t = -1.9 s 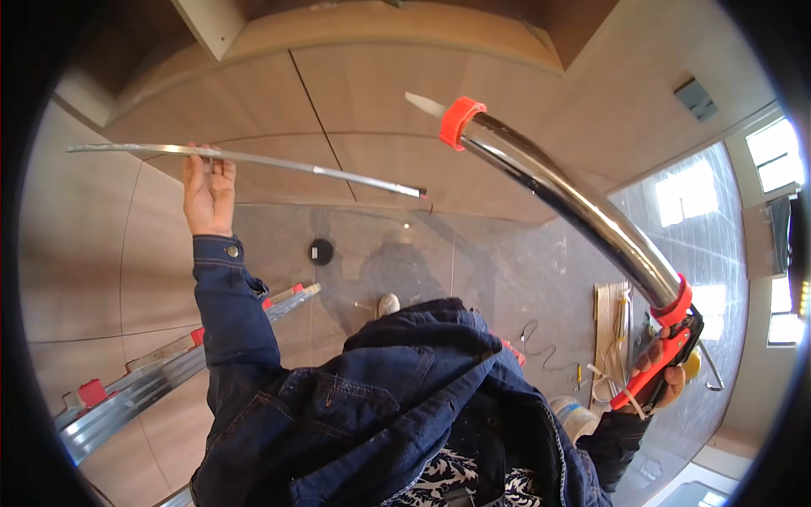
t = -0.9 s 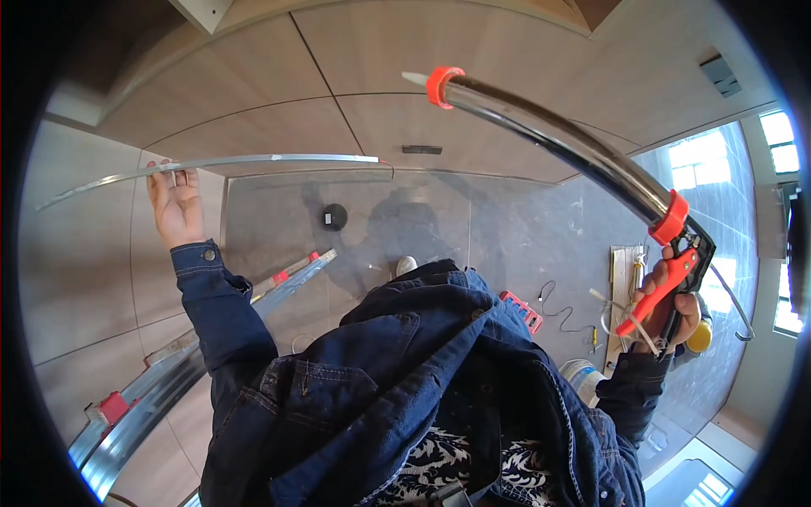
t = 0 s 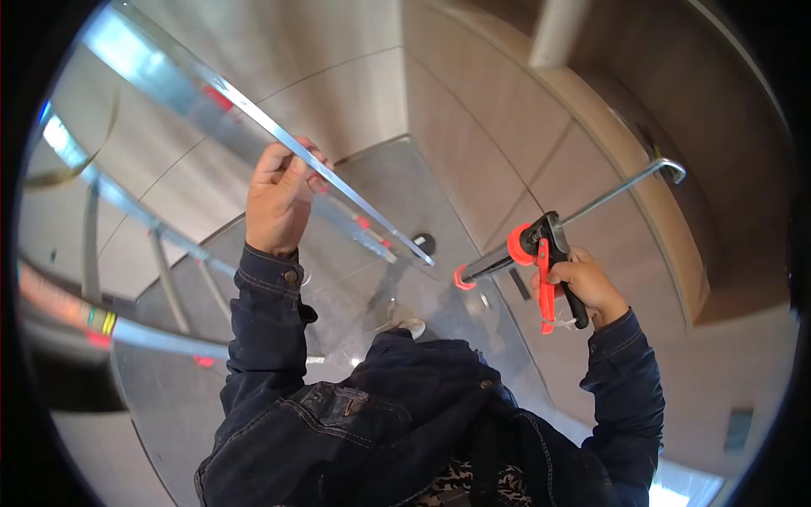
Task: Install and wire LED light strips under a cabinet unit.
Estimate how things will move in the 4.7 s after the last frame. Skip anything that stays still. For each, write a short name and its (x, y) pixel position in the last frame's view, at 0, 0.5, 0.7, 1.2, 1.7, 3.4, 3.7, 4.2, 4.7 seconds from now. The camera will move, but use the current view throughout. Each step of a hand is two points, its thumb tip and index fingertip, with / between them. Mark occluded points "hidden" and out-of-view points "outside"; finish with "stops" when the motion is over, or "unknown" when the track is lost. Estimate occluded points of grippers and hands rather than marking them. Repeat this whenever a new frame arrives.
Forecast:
aluminium LED light strip with red and black leads: (285, 138) (196, 274) (199, 315) (280, 329) (216, 249) (313, 129) (419, 67) (525, 24) (525, 51)
steel caulking gun with orange trigger: (517, 248) (411, 233) (396, 240) (337, 192) (310, 168) (302, 132) stops
left hand: (300, 160)/(305, 139) (248, 287)/(239, 266) (273, 327)/(259, 309) (355, 330)/(338, 320) (267, 259)/(255, 247) (301, 128)/(293, 100) (389, 34)/(379, 12) outside outside
right hand: (557, 277)/(543, 273) (435, 232)/(439, 237) (409, 230)/(410, 234) (321, 158)/(323, 170) (294, 133)/(295, 145) (399, 110)/(398, 119) (551, 96)/(545, 93) (611, 182)/(607, 176) (641, 161)/(638, 151)

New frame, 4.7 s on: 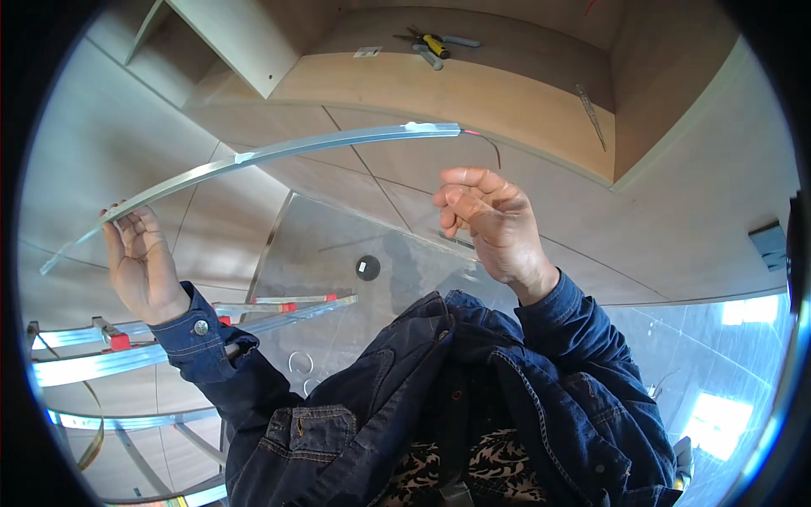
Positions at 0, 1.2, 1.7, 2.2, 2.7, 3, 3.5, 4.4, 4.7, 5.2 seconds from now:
aluminium LED light strip with red and black leads: (234, 161) (257, 198) (260, 201) (244, 210) (220, 213) (215, 212) (230, 211) (261, 195) (232, 206) (246, 208)
left hand: (109, 231)/(110, 213) (186, 225)/(190, 217) (206, 227)/(208, 221) (194, 235)/(197, 225) (188, 226)/(184, 214) (179, 225)/(175, 217) (194, 221)/(193, 212) (253, 216)/(258, 209) (254, 223)/(251, 217) (205, 174)/(198, 157)
right hand: (456, 198)/(446, 180) (400, 182)/(385, 160) (378, 193)/(365, 174) (379, 195)/(368, 174) (425, 195)/(407, 181) (466, 207)/(444, 197) (444, 218)/(432, 198) (297, 170)/(306, 160) (272, 154)/(283, 149) (257, 167)/(266, 166)

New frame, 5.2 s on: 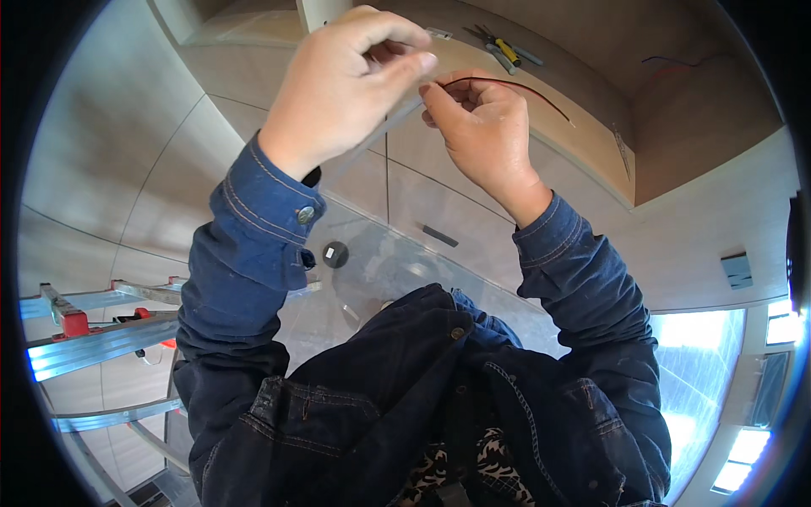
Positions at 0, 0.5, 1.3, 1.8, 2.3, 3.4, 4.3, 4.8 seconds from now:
aluminium LED light strip with red and black leads: (380, 132) (366, 161) (385, 187) (413, 147) (429, 142) (381, 137) (470, 157) (534, 156)
left hand: (466, 68)/(466, 47) (429, 133)/(440, 144) (526, 90)/(542, 86) (433, 66)/(428, 50) (486, 19)/(494, 6) (418, 137)/(426, 136) (552, 219)/(559, 229) (548, 180)/(553, 186)
right hand: (434, 94)/(435, 98) (452, 94)/(452, 96) (438, 86)/(447, 70) (450, 60)/(454, 61) (439, 62)/(445, 64) (523, 61)/(515, 66) (653, 310)/(653, 296) (618, 307)/(619, 297)

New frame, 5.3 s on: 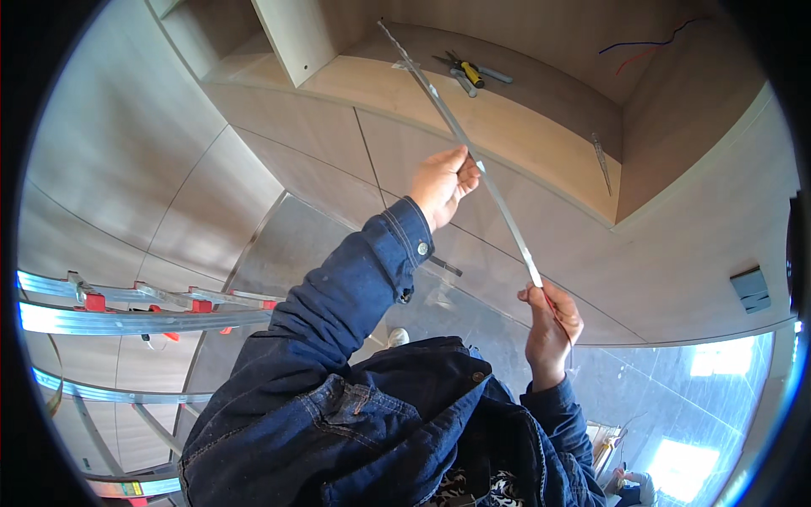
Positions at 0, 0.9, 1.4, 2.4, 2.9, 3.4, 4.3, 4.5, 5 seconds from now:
aluminium LED light strip with red and black leads: (475, 158) (443, 131) (449, 144) (451, 150) (453, 152) (455, 156) (454, 164) stops
left hand: (471, 154)/(476, 160) (463, 207)/(469, 209) (466, 245)/(471, 242) (471, 303)/(466, 302) (466, 313)/(464, 312) (464, 311)/(464, 309) stops
right hand: (533, 296)/(536, 287) (481, 240)/(487, 230) (473, 240)/(493, 215) (484, 305)/(477, 293) (480, 309)/(474, 300) (482, 308)/(483, 289) stops

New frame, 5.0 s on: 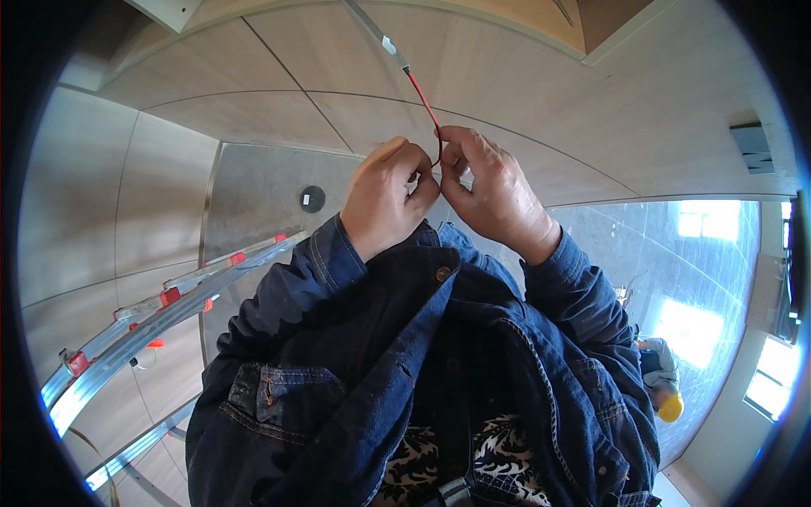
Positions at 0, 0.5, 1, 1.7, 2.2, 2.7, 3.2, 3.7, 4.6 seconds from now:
aluminium LED light strip with red and black leads: (357, 11) (356, 11) (351, 9) (358, 12) (357, 10) (357, 8) (355, 5) outside outside
left hand: (423, 180)/(425, 177) (425, 177)/(422, 171) (422, 172)/(421, 172) (380, 131)/(376, 139) (365, 125)/(362, 128) (356, 119)/(349, 125) (359, 129)/(358, 125) (409, 150)/(402, 129) (424, 149)/(417, 124)
right hand: (453, 172)/(442, 138) (452, 172)/(444, 154) (451, 173)/(447, 172) (478, 143)/(477, 142) (485, 129)/(487, 129) (493, 121)/(496, 119) (498, 122)/(499, 120) (460, 159)/(457, 156) outside

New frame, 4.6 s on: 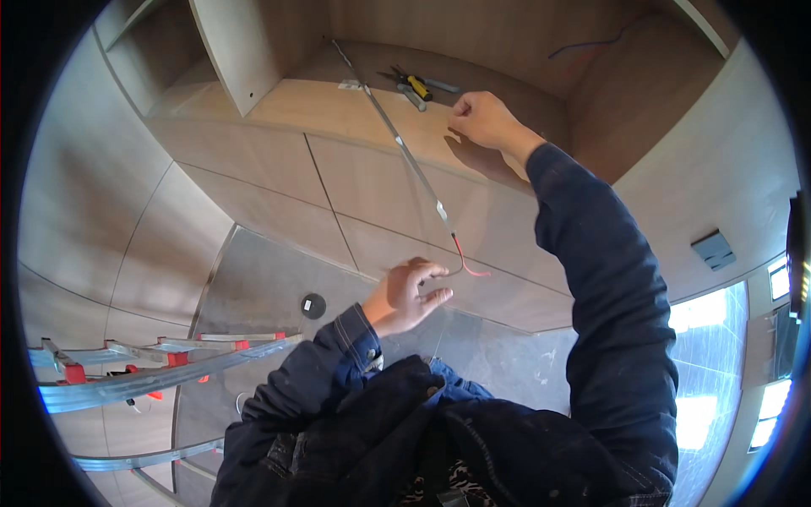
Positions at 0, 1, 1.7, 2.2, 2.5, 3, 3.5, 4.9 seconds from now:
aluminium LED light strip with red and black leads: (399, 142) (403, 139) (403, 147) (416, 165) (422, 173) (424, 176) (423, 172) (424, 162)
grey-handled wire stripper pliers: (412, 85) (412, 82) (481, 115) (510, 340) (519, 318) (541, 268) (493, 259) (530, 292)
left hand: (446, 294)/(442, 273) (447, 298)/(448, 278) (433, 287)/(431, 265) (427, 293)/(432, 287) (422, 296)/(427, 291) (447, 285)/(446, 276) (465, 276)/(460, 276) (474, 258)/(469, 263)
right hand: (457, 122)/(462, 122) (425, 83)/(437, 80) (492, 79)/(461, 97) (534, 374)/(502, 329) (529, 365)/(499, 332) (518, 301)/(516, 274) (477, 285)/(478, 265) (493, 294)/(508, 275)

